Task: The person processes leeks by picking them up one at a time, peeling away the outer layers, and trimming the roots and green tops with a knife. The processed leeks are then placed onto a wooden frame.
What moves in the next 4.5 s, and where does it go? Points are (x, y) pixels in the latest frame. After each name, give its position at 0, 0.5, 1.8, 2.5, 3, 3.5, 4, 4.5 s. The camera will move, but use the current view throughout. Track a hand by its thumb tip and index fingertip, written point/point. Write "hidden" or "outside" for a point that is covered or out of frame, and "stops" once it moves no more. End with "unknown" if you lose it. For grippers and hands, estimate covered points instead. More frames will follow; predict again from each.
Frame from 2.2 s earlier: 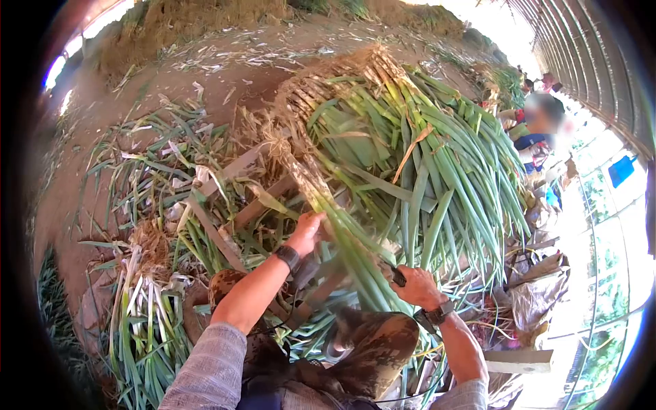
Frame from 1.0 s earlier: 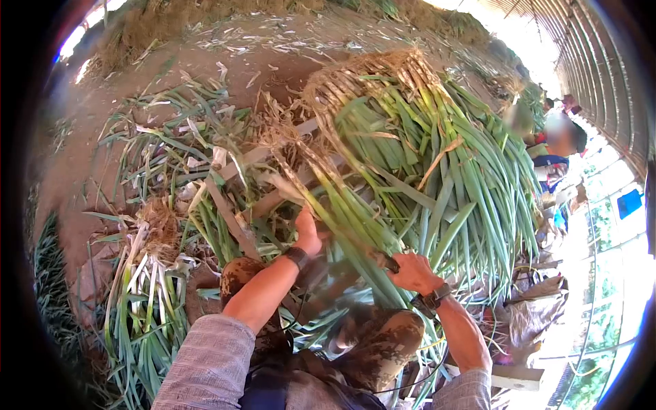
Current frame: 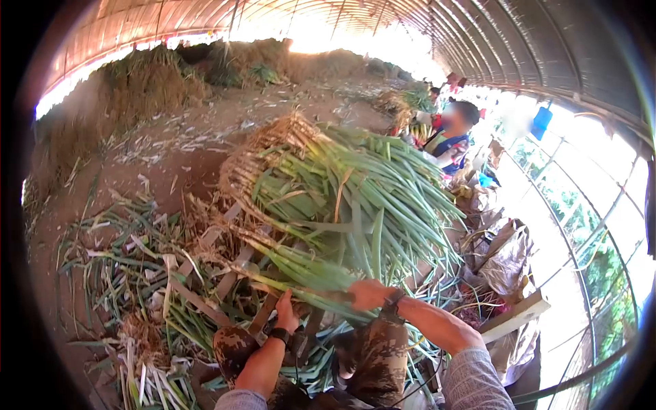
black-handled knife: (340, 297) (338, 302) (338, 298) (328, 287) (317, 277) (313, 272) (300, 265) (302, 270)
single slender leek: (299, 296) (298, 294) (284, 288) (291, 274) (287, 272) (288, 275) (284, 271) (280, 285)
left hand: (290, 288)/(293, 286) (279, 287)/(292, 287) (269, 272)/(270, 271) (269, 250)/(277, 254) (257, 245)/(270, 242) (259, 245)/(265, 245) (266, 252)/(271, 252) (241, 250)/(262, 260)
right hand: (353, 302)/(356, 297) (351, 306)/(352, 301) (344, 304)/(344, 299) (333, 292)/(335, 285) (318, 282)/(321, 274) (312, 279)/(315, 270) (300, 272)/(304, 263) (306, 279)/(307, 269)

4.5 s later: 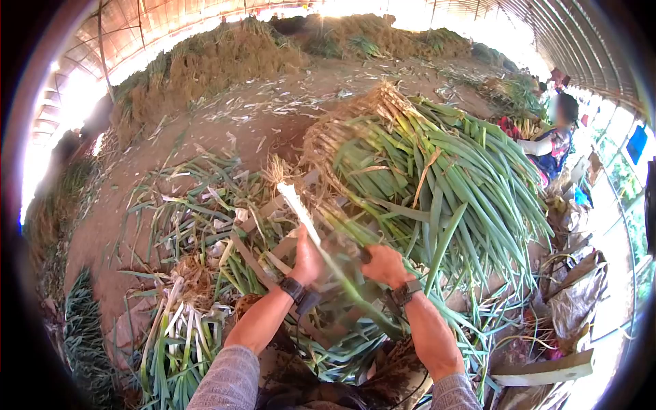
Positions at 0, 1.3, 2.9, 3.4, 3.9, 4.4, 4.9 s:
black-handled knife: (359, 252) (353, 252) (434, 182) (412, 287) (397, 247) (396, 237) (395, 257)
single slender leek: (330, 262) (333, 266) (326, 296) (187, 237) (146, 311) hidden hidden
pair of leeks: (363, 255) (363, 255) (363, 255) (363, 255) (363, 255) (349, 241) (356, 241)
left hand: (298, 218)/(320, 232) (307, 225)/(333, 234) (288, 258)/(310, 268) (76, 139)/(99, 145) (150, 239)/(146, 245) (330, 228)/(329, 230) (336, 220)/(336, 222)
right hand: (360, 262)/(365, 252) (347, 254)/(355, 245) (415, 194)/(415, 204) (419, 298)/(425, 290) (405, 261)/(410, 254) (402, 252)/(409, 247) (403, 262)/(408, 258)

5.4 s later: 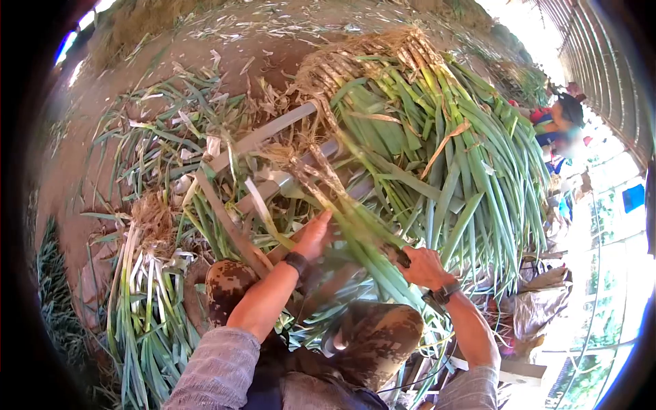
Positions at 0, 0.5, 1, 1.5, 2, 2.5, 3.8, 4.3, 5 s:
black-handled knife: (396, 255) (349, 216) (392, 263) (352, 235) (378, 224) (396, 246) (390, 252) (382, 241) (358, 230)
pair of leeks: (354, 231) (345, 230) (321, 236) (316, 226) (315, 227) (326, 238) (345, 236) (344, 242) (339, 243)
thick leafy leek: (369, 221) (355, 217) stops
left hand: (330, 207)/(338, 208) (330, 209)/(339, 210) (296, 199)/(309, 201) (289, 198)/(308, 198) (290, 196)/(290, 194) (326, 170)/(326, 174) (323, 184)/(342, 190) (347, 215)/(351, 215) (348, 223)/(352, 224)
right hand: (398, 261)/(404, 253) (359, 220)/(364, 215) (401, 271)/(406, 264) (357, 239)/(363, 232) (381, 234)/(386, 226) (401, 257)/(406, 250) (395, 259)/(403, 254) (388, 250)/(395, 241) (367, 240)/(375, 233)

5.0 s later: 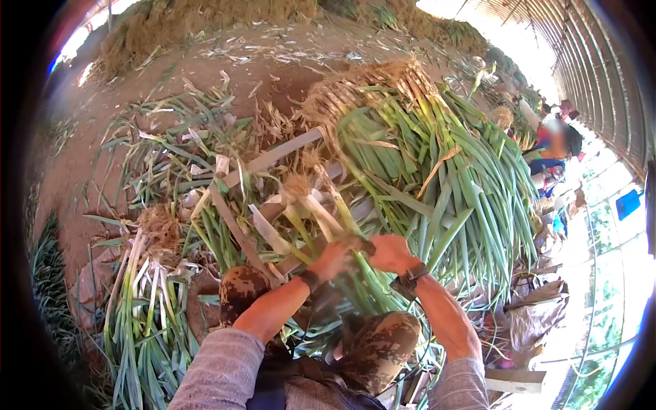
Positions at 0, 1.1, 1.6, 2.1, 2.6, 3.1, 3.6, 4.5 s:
black-handled knife: (361, 244) (346, 234) (347, 227) (357, 231) (359, 245) (403, 296) (378, 281) (399, 266)
pair of leeks: (343, 256) (326, 258) (329, 252) (331, 251) (326, 248) (277, 212) (218, 181) (63, 154)
left hand: (351, 239)/(354, 240) (318, 234)/(320, 237) (322, 225)/(320, 233) (328, 226)/(324, 229) (321, 221)/(318, 225) (242, 125)/(251, 129) (172, 28)/(179, 49) (91, 88)/(92, 62)
right hand: (369, 252)/(376, 247) (353, 243)/(355, 234) (357, 239)/(357, 230) (363, 245)/(370, 236) (369, 259)/(374, 247) (420, 311)/(419, 302) (391, 300)/(395, 286) (412, 281)/(416, 277)

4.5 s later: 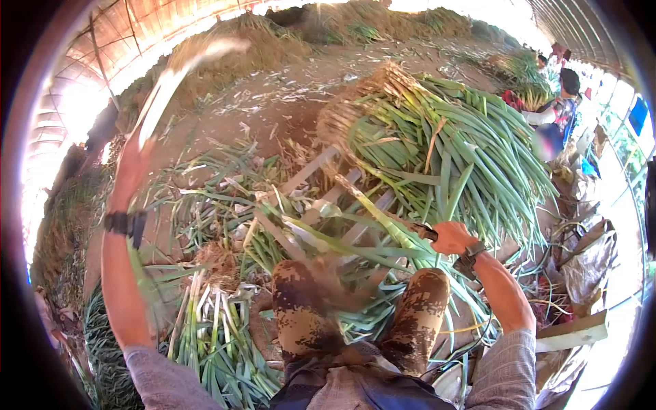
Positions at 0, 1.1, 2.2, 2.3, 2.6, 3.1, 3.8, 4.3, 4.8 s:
black-handled knife: (420, 231) (440, 257) (425, 239) (414, 231) (391, 214) (383, 208) (430, 243) (397, 194) (404, 196)
thick leafy leek: (390, 224) (406, 230) (379, 225) (380, 226) (378, 226) (379, 228) (376, 217) (377, 201) (375, 201)
left hand: (151, 139)/(144, 124) (388, 222)/(387, 223) (363, 217)/(371, 224) (369, 224)/(374, 229) (369, 226)/(375, 232) (372, 229)/(375, 234) (346, 194)/(340, 196) (360, 183)/(357, 186) (371, 182)/(371, 187)
right hand: (435, 240)/(439, 237) (448, 265)/(449, 262) (432, 246)/(436, 237) (422, 238)/(426, 232) (400, 220)/(405, 217) (391, 213)/(397, 210) (433, 251)/(442, 247) (400, 201)/(406, 197) (407, 205)/(412, 199)

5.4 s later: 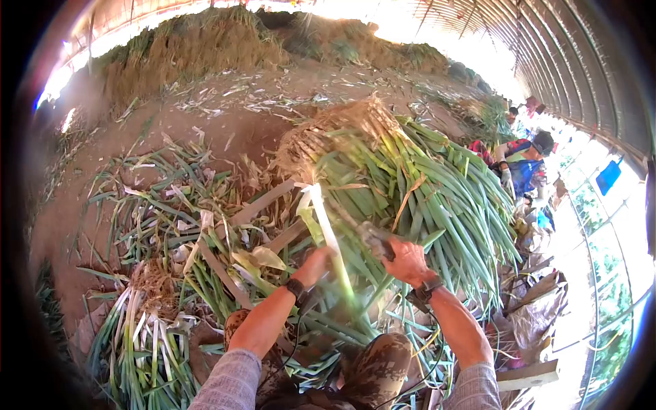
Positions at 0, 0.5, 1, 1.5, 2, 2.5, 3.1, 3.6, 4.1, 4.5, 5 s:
black-handled knife: (374, 241) (386, 267) (387, 316) (370, 302) (365, 299) (368, 302) (365, 298) (369, 298) (372, 288) (361, 264) (336, 237)
thick leafy leek: (338, 261) (316, 273) (309, 260) (298, 253) (294, 257) (304, 261) (311, 266) (318, 270) (328, 261) stops
left hand: (332, 249)/(337, 254) (289, 212)/(314, 232) (287, 217)/(298, 217) (275, 217)/(294, 216) (260, 216)/(281, 216) (269, 219)/(281, 219) (284, 219)/(291, 222) (301, 236)/(295, 230) (294, 223)/(307, 221) (312, 228)/(313, 225) (326, 240)/(324, 237)
right hand: (384, 255)/(389, 243) (390, 278)/(397, 271) (387, 323)/(392, 314) (378, 311)/(384, 299) (375, 304)/(377, 293) (372, 310)/(379, 299) (379, 308)/(381, 305) (383, 311)/(386, 306) (378, 294)/(381, 286) (363, 275)/(369, 263) (343, 244)/(352, 233)

